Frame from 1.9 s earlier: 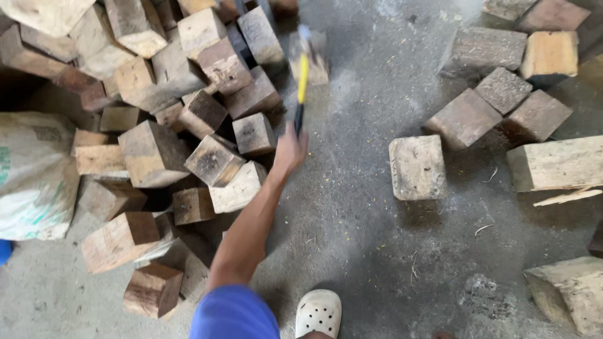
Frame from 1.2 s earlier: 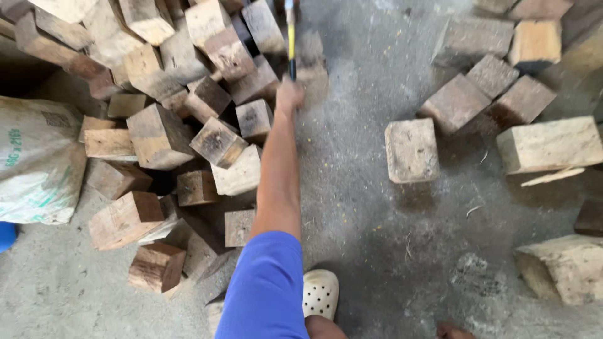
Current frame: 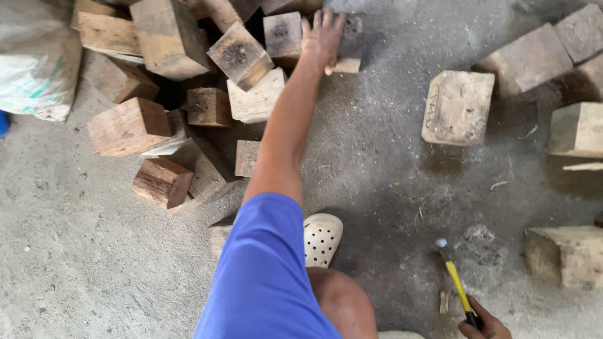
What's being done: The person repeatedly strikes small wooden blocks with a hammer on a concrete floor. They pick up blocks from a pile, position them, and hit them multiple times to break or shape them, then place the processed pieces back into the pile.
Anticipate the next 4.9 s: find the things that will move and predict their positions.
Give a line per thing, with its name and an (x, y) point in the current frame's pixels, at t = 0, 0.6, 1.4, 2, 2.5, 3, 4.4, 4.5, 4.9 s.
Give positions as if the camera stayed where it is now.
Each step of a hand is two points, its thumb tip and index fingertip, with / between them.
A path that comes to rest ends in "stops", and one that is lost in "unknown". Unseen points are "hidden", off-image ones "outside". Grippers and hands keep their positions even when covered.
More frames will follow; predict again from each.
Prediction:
claw hammer with yellow and black handle: (458, 285) (463, 291) (461, 315) (455, 314) outside (484, 323) (484, 284) (506, 293) (494, 283)
weathered dark gray wooden block: (343, 42) (452, 208) (551, 260) (491, 226) (477, 232) (475, 250) (478, 226) stops
left hand: (333, 67)/(344, 7) (421, 174)/(417, 195) (486, 276)/(554, 231) (443, 239)/(469, 182) (437, 256)/(442, 197) (438, 262)/(458, 211) (427, 233)/(464, 188) stops
right hand: (459, 319)/(468, 294) (466, 320)/(467, 287) outside/(463, 304) (451, 322)/(453, 316) outside (473, 325)/(474, 318) (482, 299)/(491, 291) (496, 299)/(509, 294) (488, 295)/(497, 288)

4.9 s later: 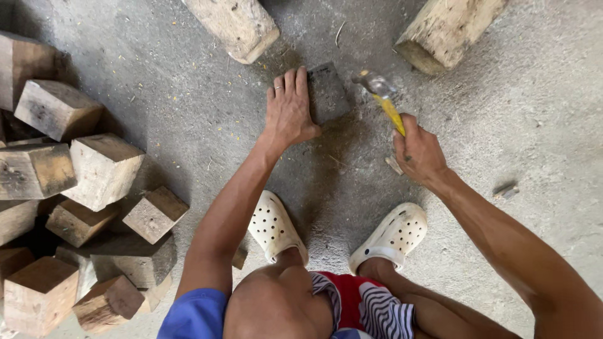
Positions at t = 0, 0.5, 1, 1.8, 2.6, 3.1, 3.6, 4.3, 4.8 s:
claw hammer with yellow and black handle: (395, 118) (401, 126) (416, 136) (413, 140) (392, 157) (408, 164) (416, 163) (399, 109) (401, 119)
weathered dark gray wooden block: (324, 93) (325, 93) (326, 91) (328, 104) (362, 83) (356, 78) (335, 86) (340, 82) (340, 87)
left hand: (314, 130)/(299, 67) (314, 129)/(299, 67) (316, 128)/(302, 65) (315, 136)/(306, 74) (329, 131)/(344, 81) (331, 107)/(363, 46) (333, 121)/(297, 58) (336, 122)/(311, 61) (337, 122)/(314, 65)
right hand: (397, 132)/(401, 119) (396, 139)/(399, 126) (404, 140)/(403, 133) (406, 151)/(409, 149) (387, 168)/(388, 161) (405, 176)/(408, 168) (412, 177)/(414, 170) (398, 125)/(405, 121) (402, 135)/(408, 129)

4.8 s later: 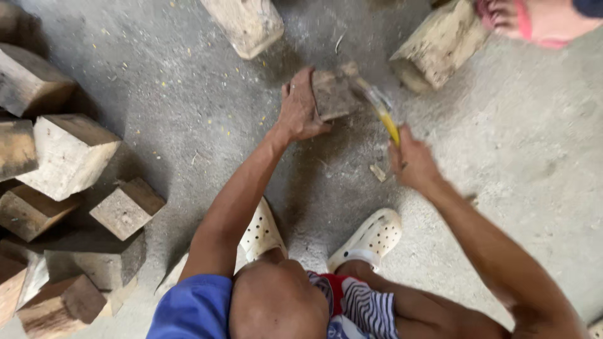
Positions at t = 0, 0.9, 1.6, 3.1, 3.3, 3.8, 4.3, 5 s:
claw hammer with yellow and black handle: (391, 129) (466, 128) (567, 145) (397, 147) (384, 156) (505, 163) (404, 112) (370, 117)
weathered dark gray wooden block: (335, 92) (339, 100) (340, 91) (307, 89) (308, 98) (328, 87) (336, 80) (335, 82)
left hand: (329, 126)/(312, 68) (332, 125)/(319, 64) (333, 125)/(315, 65) (306, 129)/(266, 72) (307, 132)/(277, 71) (326, 125)/(297, 65) (329, 120)/(302, 59) (329, 116)/(303, 57)
right hand: (392, 144)/(396, 138) (454, 141)/(450, 137) (516, 164)/(497, 155) (387, 159)/(389, 157) (379, 163)/(379, 164) (514, 177)/(467, 161) (392, 129)/(386, 125) (363, 126)/(372, 126)

